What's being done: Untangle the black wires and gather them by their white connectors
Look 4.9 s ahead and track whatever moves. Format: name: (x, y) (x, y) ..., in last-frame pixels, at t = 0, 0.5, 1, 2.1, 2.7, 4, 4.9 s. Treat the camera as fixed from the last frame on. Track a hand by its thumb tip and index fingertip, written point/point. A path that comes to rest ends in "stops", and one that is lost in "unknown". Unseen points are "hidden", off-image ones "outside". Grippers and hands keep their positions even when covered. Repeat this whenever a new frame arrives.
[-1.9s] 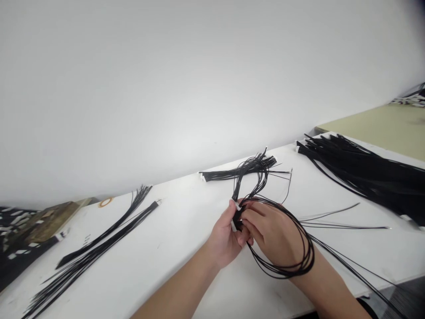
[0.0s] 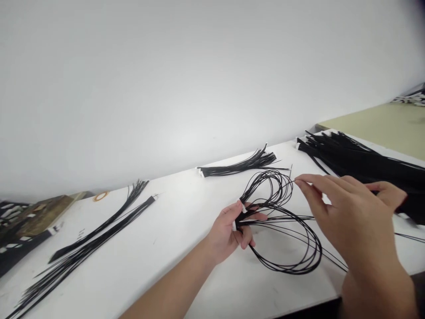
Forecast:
looped black wire harness with white connectors: (269, 215) (269, 213) (271, 215) (274, 216) (274, 217) stops
left hand: (240, 200)/(256, 210) (238, 198)/(252, 207) (241, 201)/(254, 209) (245, 202)/(259, 214) (245, 204)/(259, 215) (243, 204)/(261, 216) (245, 204)/(258, 223)
right hand: (302, 187)/(300, 183) (347, 167)/(351, 159) (388, 173)/outside (272, 211)/(272, 217) (271, 210)/(269, 217) (270, 210)/(265, 213) (266, 212)/(260, 214)

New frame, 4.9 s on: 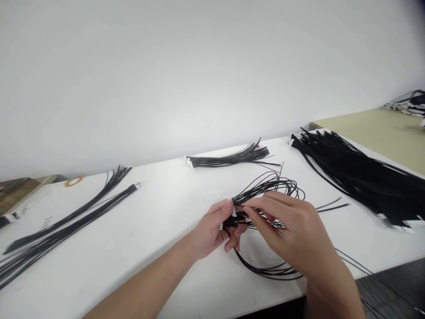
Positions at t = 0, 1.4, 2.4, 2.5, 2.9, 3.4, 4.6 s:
right hand: (253, 210)/(247, 212) (252, 215)/(243, 218) (253, 217)/(245, 221) (251, 218)/(244, 222) (249, 217)/(241, 219) (248, 217)/(242, 220) (250, 217)/(243, 222)

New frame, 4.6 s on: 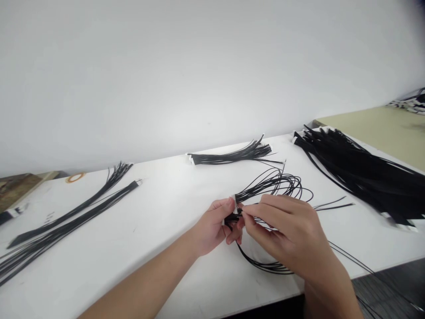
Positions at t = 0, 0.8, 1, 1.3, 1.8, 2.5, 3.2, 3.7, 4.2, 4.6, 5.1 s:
looped black wire harness with white connectors: (268, 214) (266, 215) (264, 215) (263, 216) (265, 214) (263, 205) (261, 202) (260, 198) stops
left hand: (233, 197)/(243, 223) (234, 194)/(243, 227) (235, 195)/(242, 229) (235, 196)/(241, 229) (237, 199)/(245, 226) (245, 207)/(248, 220) (245, 207)/(247, 220) (243, 205)/(246, 218) stops
right hand: (253, 214)/(246, 219) (252, 211)/(246, 219) (251, 211)/(245, 217) (250, 211)/(245, 217) (252, 208)/(250, 213) (254, 209)/(251, 212) (253, 212)/(247, 213) (253, 212)/(245, 214) (252, 212)/(244, 216) (252, 212)/(243, 216) (252, 210)/(248, 219)

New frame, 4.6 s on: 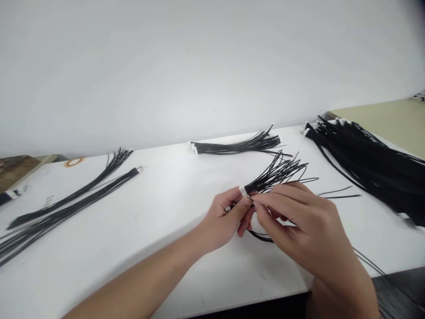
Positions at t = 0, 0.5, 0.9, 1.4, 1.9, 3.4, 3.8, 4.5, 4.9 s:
left hand: (252, 197)/(255, 211) (250, 197)/(255, 210) (251, 197)/(257, 210) (251, 196)/(261, 203) (250, 196)/(255, 212) stops
right hand: (265, 206)/(255, 210) (265, 204)/(260, 213) (263, 204)/(259, 211) (261, 204)/(256, 209) (261, 203)/(258, 206) (261, 202)/(253, 205) (263, 199)/(257, 200) (267, 198)/(259, 201) (265, 195)/(261, 201)

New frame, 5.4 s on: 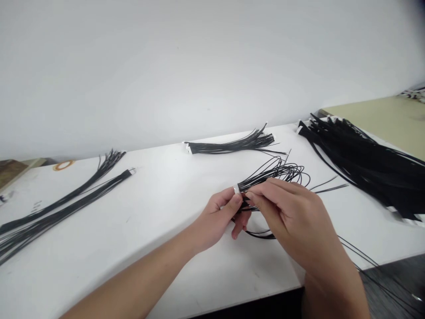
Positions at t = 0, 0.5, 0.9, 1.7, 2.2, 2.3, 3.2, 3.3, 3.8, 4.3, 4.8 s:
right hand: (256, 195)/(255, 207) (256, 196)/(252, 201) (257, 198)/(249, 200) (257, 197)/(250, 200) (259, 198)/(253, 207) (258, 199)/(254, 210) (259, 197)/(254, 210) (259, 196)/(253, 208) (258, 197)/(252, 208) stops

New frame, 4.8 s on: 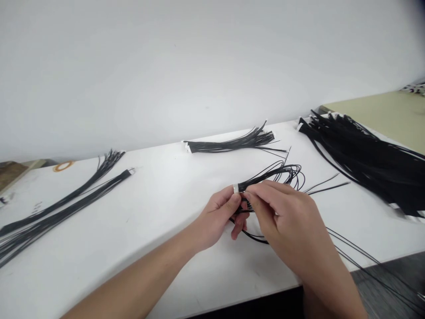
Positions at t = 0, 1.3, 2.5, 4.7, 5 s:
looped black wire harness with white connectors: (266, 192) (265, 194) (265, 195) (256, 192) (261, 202)
left hand: (240, 193)/(244, 209) (240, 192)/(245, 209) (230, 183)/(237, 196) (221, 178)/(233, 189) (226, 182)/(236, 196)
right hand: (255, 197)/(249, 205) (254, 198)/(250, 202) (300, 179)/(298, 173) (415, 238)/(382, 235) (367, 166)/(351, 160)

